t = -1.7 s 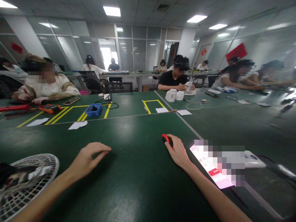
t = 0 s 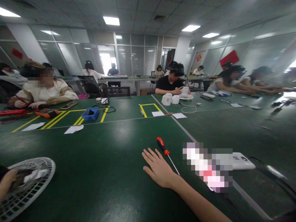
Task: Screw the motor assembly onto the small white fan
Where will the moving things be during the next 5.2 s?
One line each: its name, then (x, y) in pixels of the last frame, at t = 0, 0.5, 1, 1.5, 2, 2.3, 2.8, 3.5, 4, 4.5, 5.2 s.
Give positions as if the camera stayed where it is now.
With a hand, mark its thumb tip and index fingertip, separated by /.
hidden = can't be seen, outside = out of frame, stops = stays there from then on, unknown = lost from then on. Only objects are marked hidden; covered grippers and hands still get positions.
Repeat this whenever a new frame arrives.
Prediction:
white fan grille with black motor assembly: hidden (86, 155) (124, 148) (130, 148) stops
red and black screwdriver: (166, 152) (166, 152) (166, 152) (166, 152) (166, 152) (166, 152) (166, 152) (166, 152) (162, 148) (162, 155) (157, 152)
right hand: (143, 168)/(140, 154) (147, 165)/(141, 160) (140, 174)/(133, 174) (124, 180)/(119, 180) (130, 171)/(124, 173) (130, 170)/(123, 166) (130, 172)/(122, 167) (156, 146)/(151, 141) (160, 148)/(160, 138) (159, 147)/(162, 136) (158, 144)/(166, 140)

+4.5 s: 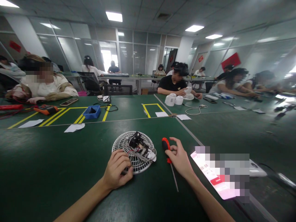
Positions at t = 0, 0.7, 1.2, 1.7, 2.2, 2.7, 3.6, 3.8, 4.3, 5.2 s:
red and black screwdriver: (169, 158) (165, 156) (165, 155) (164, 155) (154, 154) (150, 162) (158, 153) (156, 159) (156, 164) (163, 161)
left hand: (131, 165)/(132, 168) (132, 165)/(132, 165) (130, 163)/(133, 162) (130, 163)/(133, 162) (119, 155)/(123, 155) (117, 156)/(120, 159) (129, 139)/(127, 145) (128, 139)/(125, 147) (127, 144)/(122, 152) (139, 139)/(133, 146)
right hand: (166, 150)/(168, 138) (168, 147)/(175, 143) (170, 147)/(178, 143) (169, 148)/(177, 145) (163, 154)/(167, 149) (159, 167)/(156, 164) (166, 159)/(166, 155) (162, 167)/(161, 161) (163, 170)/(161, 164) (168, 169)/(164, 159)

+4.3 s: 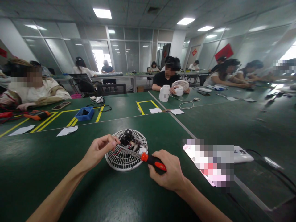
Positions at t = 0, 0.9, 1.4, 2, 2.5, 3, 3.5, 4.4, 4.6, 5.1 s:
white fan grille with black motor assembly: (126, 149) (126, 149) (128, 149) (127, 150) (126, 155) (123, 158) stops
red and black screwdriver: (146, 158) (152, 155) (161, 149) (164, 150) (163, 152) (164, 151) (163, 152) (161, 152) stops
left hand: (115, 141)/(112, 150) (126, 136)/(121, 143) (131, 141)/(127, 125) (131, 143)/(129, 131) (129, 145)/(127, 134) (126, 146)/(127, 137) (128, 148)/(126, 137) (129, 148)/(128, 136) stops
right hand: (153, 164)/(151, 158) (157, 162)/(152, 153) (165, 151)/(160, 150) (168, 151)/(164, 149) (168, 152)/(163, 151) (168, 152)/(162, 151) (168, 153)/(162, 152) (163, 159)/(164, 153) (162, 158)/(163, 153) (160, 152)/(161, 157)

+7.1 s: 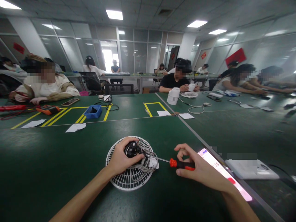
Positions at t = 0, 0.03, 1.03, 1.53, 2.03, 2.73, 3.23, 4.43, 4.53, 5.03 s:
red and black screwdriver: (175, 163) (175, 163) (174, 163) (174, 164) (175, 164) (174, 164) (174, 164) (174, 164) (175, 161) (174, 152)
left hand: (142, 154)/(138, 142) (142, 154)/(138, 142) (141, 154)/(138, 142) (140, 154)/(138, 143) (139, 155)/(138, 143) (139, 155)/(138, 142) (139, 154)/(139, 142) (137, 151)/(139, 142) (137, 151)/(139, 142) (135, 149)/(136, 139)
right hand: (176, 171)/(174, 153) (177, 170)/(175, 152) (175, 159)/(176, 161) (175, 168)/(174, 159) (175, 169)/(176, 165) (173, 167)/(173, 166) (172, 160)/(171, 168) (175, 168)/(173, 160) (179, 167)/(178, 157) (176, 154)/(180, 145)

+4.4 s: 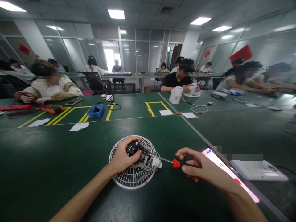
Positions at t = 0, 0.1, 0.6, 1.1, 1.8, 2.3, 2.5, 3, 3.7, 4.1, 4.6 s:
red and black screwdriver: (178, 164) (178, 161) (177, 152) (173, 152) (174, 149) (175, 150) (175, 149) (175, 151) stops
left hand: (140, 150)/(141, 141) (140, 150)/(141, 141) (138, 148)/(138, 139) (135, 148)/(135, 138) (136, 149)/(136, 140) (136, 150)/(133, 140) stops
right hand: (179, 167)/(177, 159) (183, 167)/(181, 157) (179, 154)/(184, 144) (183, 141)/(180, 148) (186, 149)/(186, 143) (186, 143)/(184, 146) (188, 148)/(184, 145) (188, 154)/(185, 146) (188, 151)/(182, 143) (186, 150)/(182, 142) (184, 147)/(181, 142)

